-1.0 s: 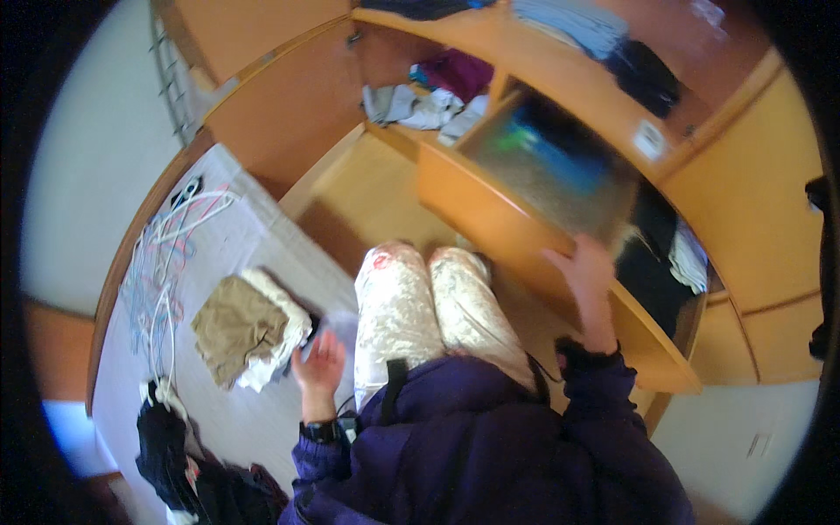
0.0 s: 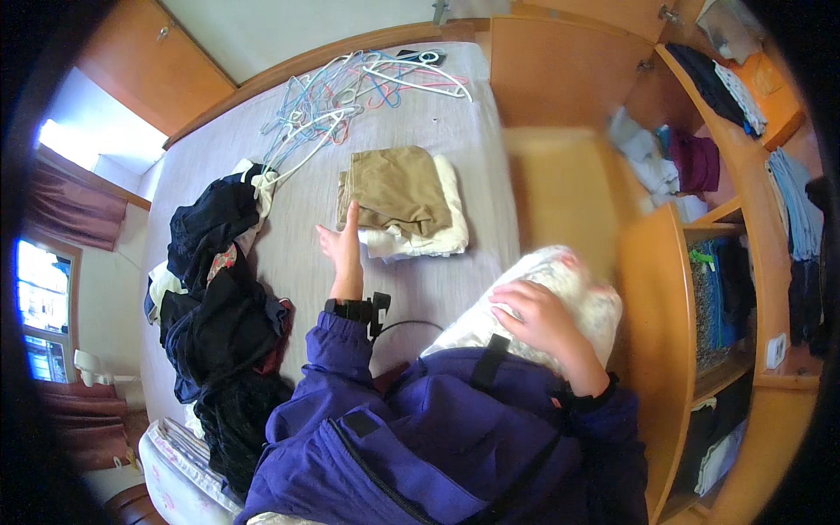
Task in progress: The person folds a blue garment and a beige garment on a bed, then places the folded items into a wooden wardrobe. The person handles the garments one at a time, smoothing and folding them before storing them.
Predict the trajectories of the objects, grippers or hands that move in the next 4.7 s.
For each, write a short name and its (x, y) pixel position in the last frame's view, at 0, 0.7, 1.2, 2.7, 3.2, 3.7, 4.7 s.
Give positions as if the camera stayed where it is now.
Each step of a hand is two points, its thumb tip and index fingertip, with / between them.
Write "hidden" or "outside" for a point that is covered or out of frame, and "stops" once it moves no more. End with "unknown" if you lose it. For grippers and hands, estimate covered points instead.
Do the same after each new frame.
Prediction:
khaki shorts: (394, 192) (394, 190) (394, 193) (453, 241) (425, 201) (422, 227) (423, 228)
folded white shorts stacked with a dark garment: (433, 220) (433, 224) (440, 209) (273, 219) stops
left hand: (356, 207)/(314, 228) (406, 235)/(407, 238) (402, 241)/(415, 235) (408, 233)/(434, 233) (336, 259)/(353, 245) (344, 254)/(329, 251) (339, 244)/(339, 250)
right hand: (497, 313)/(495, 301) (517, 287)/(517, 273) (380, 247)/(371, 200) (468, 301)/(453, 268) (534, 160)/(522, 162) (498, 215)/(510, 227) (485, 204)/(499, 189)

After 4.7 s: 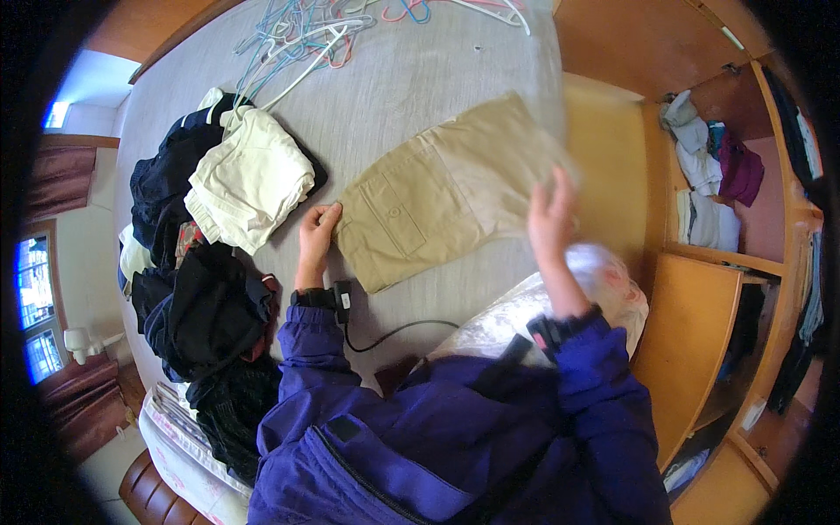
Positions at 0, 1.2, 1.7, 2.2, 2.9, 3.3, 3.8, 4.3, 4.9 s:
khaki shorts: (446, 190) (448, 184) (483, 169) (493, 173) (490, 182) (490, 185) (488, 196) (477, 200) (483, 205)
left hand: (336, 206)/(337, 211) (327, 195)/(323, 190) (355, 162)/(355, 145) (430, 151)/(417, 143) (405, 177)/(397, 173) (406, 174)/(412, 174) (424, 173)/(409, 170) (420, 160)/(408, 173) (455, 136)/(436, 149)
right hand: (536, 185)/(554, 169) (400, 251)/(391, 220) (509, 193)/(494, 189) (521, 192)/(521, 196) (495, 234)/(502, 246) (499, 251)/(497, 251) (489, 262)/(491, 265) (485, 271)/(495, 275) (516, 207)/(525, 223)

